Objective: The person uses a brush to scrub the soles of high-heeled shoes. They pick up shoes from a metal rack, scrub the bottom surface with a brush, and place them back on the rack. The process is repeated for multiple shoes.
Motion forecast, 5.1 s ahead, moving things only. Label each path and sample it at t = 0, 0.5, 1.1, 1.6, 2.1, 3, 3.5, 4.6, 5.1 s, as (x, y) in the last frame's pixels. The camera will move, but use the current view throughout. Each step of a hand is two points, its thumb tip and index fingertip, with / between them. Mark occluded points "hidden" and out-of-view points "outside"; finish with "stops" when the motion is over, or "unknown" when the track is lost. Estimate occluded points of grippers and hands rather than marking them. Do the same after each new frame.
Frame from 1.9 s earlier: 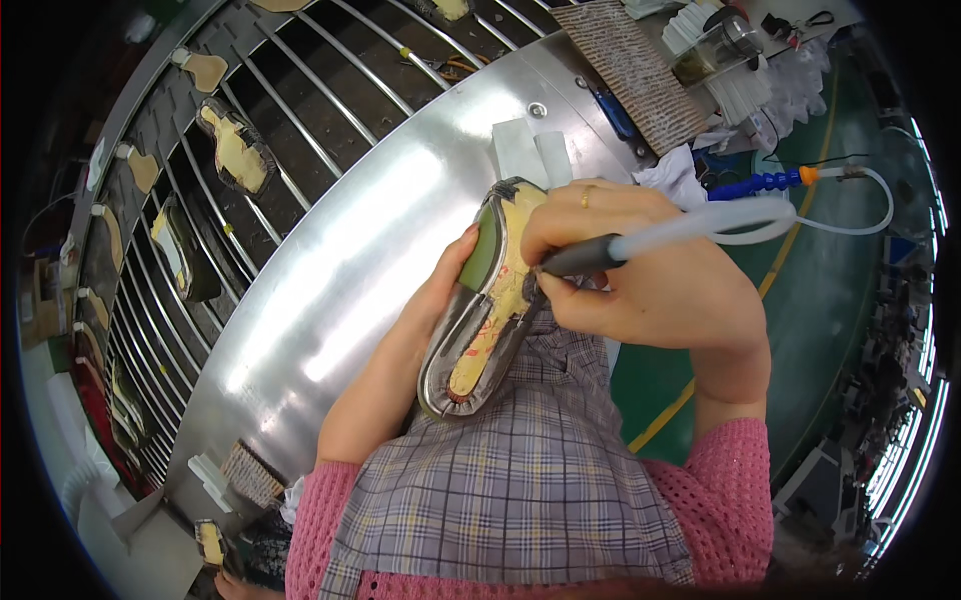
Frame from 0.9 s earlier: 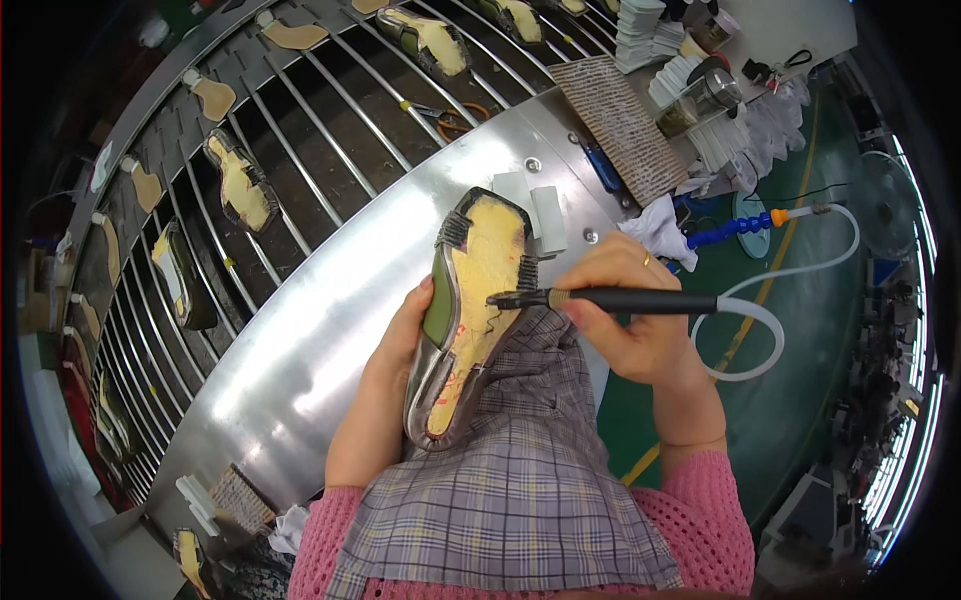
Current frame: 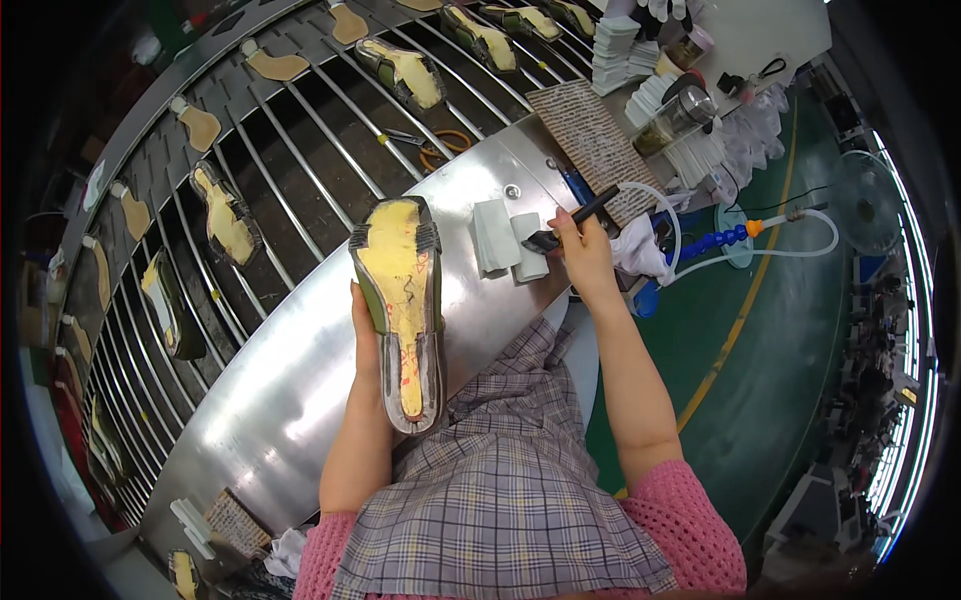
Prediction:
black-handled brush with hose: (574, 219) (553, 318) (523, 385) (584, 259) (622, 247) (615, 239) (616, 237) (562, 284) (567, 245)
high-heeled shoe on green last: (401, 312) (437, 308) (450, 305) (455, 302) (305, 150) (295, 152) stops
high-heeled shoe on green last: (482, 39) (482, 39) (482, 39) (482, 39) (482, 39) (485, 14) (396, 48) (465, 298) (477, 294)
white rectangular strip: (527, 246) (468, 351) (463, 318) (469, 319) (320, 160) (305, 143) stops
left hand: (341, 283)/(419, 276) (386, 284)/(433, 267) (404, 277)/(443, 264) (395, 267)/(446, 256) (258, 142)/(277, 139) (466, 42)/(464, 12) (337, 63)/(358, 55) (412, 308)/(442, 279) (507, 334)/(440, 298)
right hand: (560, 211)/(555, 225) (548, 312)/(527, 322) (487, 378)/(506, 355) (542, 257)/(558, 252) (595, 240)/(598, 242) (601, 234)/(599, 237) (593, 234)/(599, 227) (521, 300)/(536, 281) (533, 244)/(548, 226)

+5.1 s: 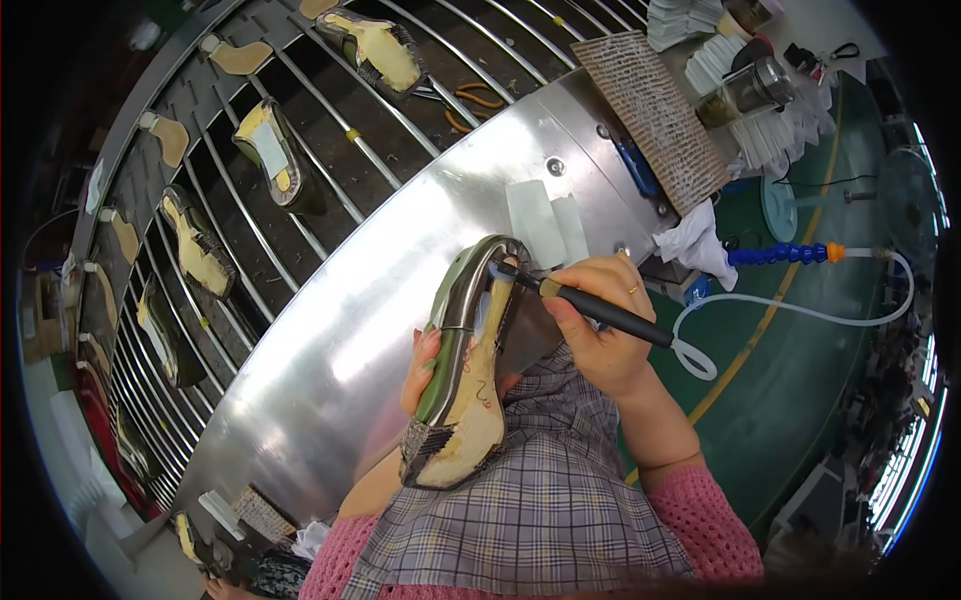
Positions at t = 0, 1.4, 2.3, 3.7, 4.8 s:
black-handled brush with hose: (586, 304) (607, 313) (594, 462) (622, 459) (618, 477)
high-heeled shoe on green last: (466, 363) (489, 352) (504, 347) (540, 347) (512, 351)
left hand: (513, 379)/(423, 361) (518, 376)/(454, 338) (541, 353)/(468, 344) (566, 310)/(504, 264) (552, 307)/(501, 232)
right hand: (541, 299)/(562, 277) (562, 318)/(575, 301) (550, 451)/(566, 427) (573, 461)/(597, 432) (579, 465)/(592, 454)

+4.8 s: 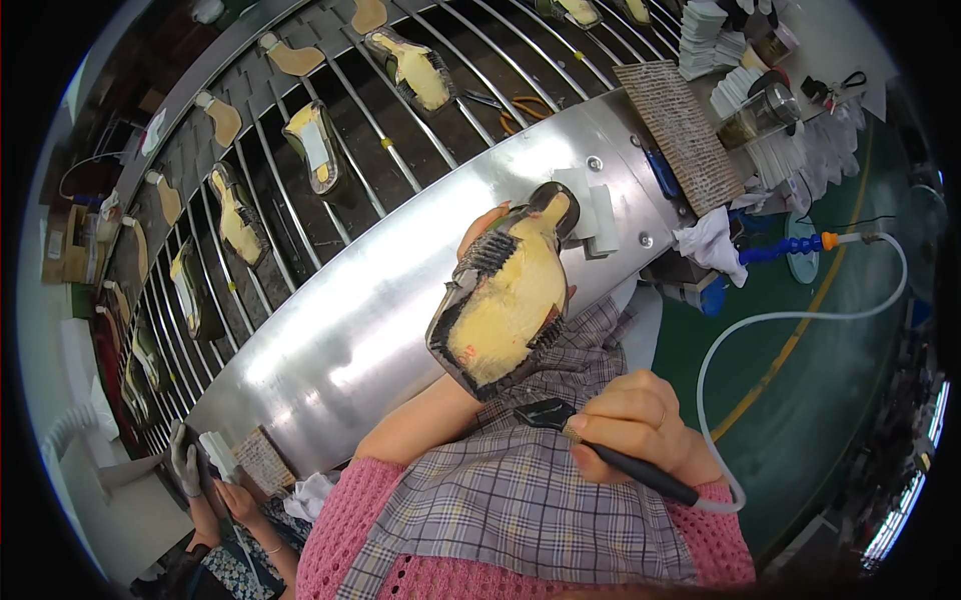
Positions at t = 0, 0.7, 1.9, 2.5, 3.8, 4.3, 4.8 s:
black-handled brush with hose: (608, 451) (679, 346) (706, 356) (723, 329) (667, 384) (678, 357) (672, 351)
high-heeled shoe on green last: (506, 292) (548, 302) (573, 306) (589, 295) (572, 275) (584, 273) (590, 288)
left hand: (556, 285)/(511, 209) (505, 316)/(535, 290) (539, 342)/(556, 300) (569, 321)/(580, 283) (533, 225)/(557, 225) (544, 217)/(582, 242) (560, 224)/(597, 242)
right hand: (568, 438)/(580, 419) (616, 339)/(654, 309) (654, 366)/(671, 335) (675, 343)/(698, 306) (622, 391)/(639, 360) (631, 363)/(653, 333) (642, 374)/(644, 356)

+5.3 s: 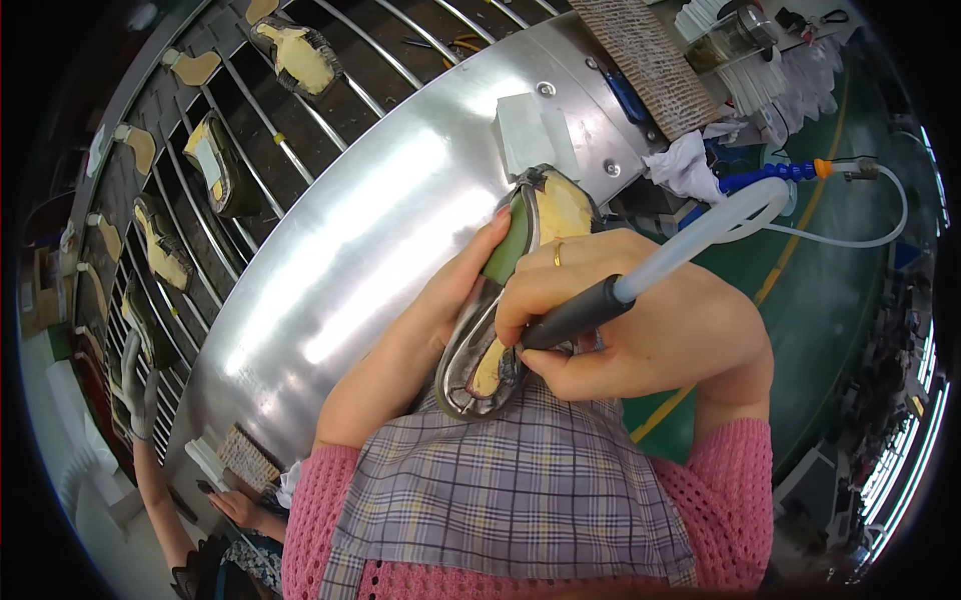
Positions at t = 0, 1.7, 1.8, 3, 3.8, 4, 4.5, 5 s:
black-handled brush with hose: (571, 319) (717, 150) (710, 152) (757, 245) (784, 183) (712, 129) (695, 121) (692, 205)
high-heeled shoe on green last: (508, 288) (479, 257) (479, 256) (517, 251) (507, 222) (477, 209) (481, 203) (542, 201)
white rectangular strip: (560, 145) (560, 145) (560, 145) (560, 145) (560, 145) (560, 145) (627, 146) (577, 239)
left hand: (505, 216)/(541, 225) (403, 225)/(471, 203) (402, 224)/(471, 202) (489, 230)/(579, 254) (476, 222)/(559, 207) (432, 171)/(527, 168) (423, 153)/(523, 150) (485, 160)/(527, 147)
right hand: (548, 354)/(553, 332) (680, 159)/(666, 143) (676, 162)/(662, 145) (717, 227)/(734, 195) (759, 166)/(757, 154) (698, 118)/(692, 126) (687, 103)/(675, 119) (689, 193)/(664, 211)

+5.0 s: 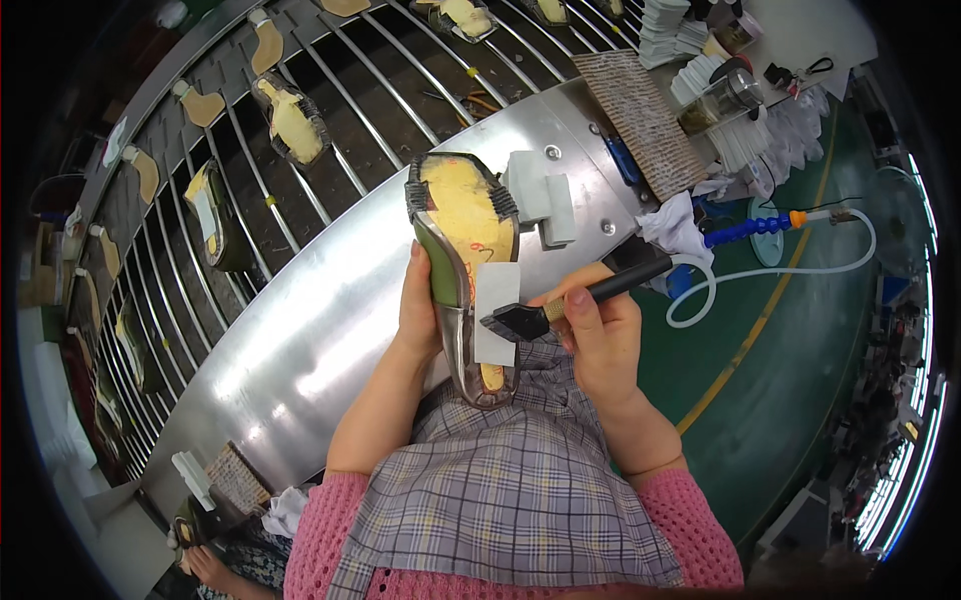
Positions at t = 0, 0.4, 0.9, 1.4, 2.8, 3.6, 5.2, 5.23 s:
black-handled brush with hose: (583, 297) (579, 295) (590, 270) (681, 229) (644, 223) (622, 249) (597, 227) (594, 225)
high-heeled shoe on green last: (468, 274) (479, 270) (488, 271) (369, 121) (349, 76) stops
high-heeled shoe on green last: (548, 11) (548, 11) (548, 11) (548, 11) outside (461, 250) (494, 276) (494, 275)
white rectangular strip: (495, 312) (497, 300) (508, 295) (380, 108) (353, 69) stops
left hand: (413, 243)/(458, 225) (429, 239)/(465, 218) (444, 234)/(480, 217) (309, 111)/(362, 86) outside (458, 258)/(440, 218) (519, 284)/(464, 262) (520, 284)/(464, 262)
right hand: (577, 288)/(558, 300) (551, 295)/(551, 292) (545, 279)/(565, 263) (663, 220)/(659, 218) (622, 216)/(626, 208) (585, 254)/(594, 244) (560, 237)/(572, 217) (561, 233)/(573, 214)

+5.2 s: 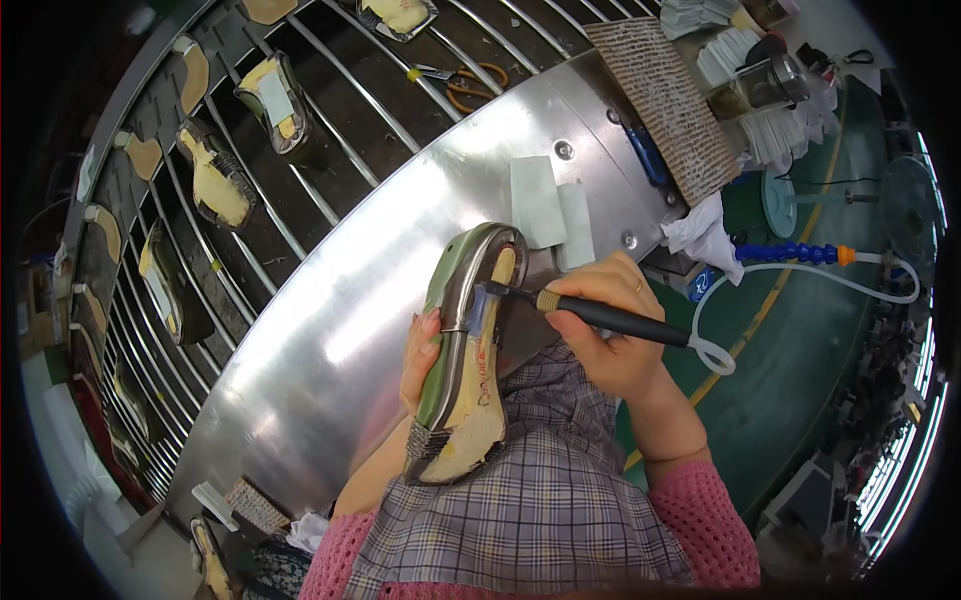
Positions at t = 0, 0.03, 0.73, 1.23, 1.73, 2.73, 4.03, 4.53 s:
black-handled brush with hose: (589, 310) (585, 307) (607, 334) (598, 343) (595, 461) (639, 439) (587, 507) (694, 408)
high-heeled shoe on green last: (466, 354) (465, 354) (479, 349) (485, 344) (491, 338) (534, 329) (512, 327) (483, 324)
left hand: (499, 349)/(429, 338) (500, 350)/(428, 341) (496, 344)/(444, 340) (504, 342)/(446, 335) (514, 341)/(460, 318) (539, 298)/(492, 239) (536, 287)/(483, 201) (527, 289)/(474, 202)
right hand: (540, 323)/(555, 300) (541, 318)/(557, 294) (558, 341)/(572, 322) (564, 362)/(569, 340) (549, 453)/(562, 432) (582, 457)/(609, 421) (552, 490)/(557, 496) (651, 413)/(666, 384)

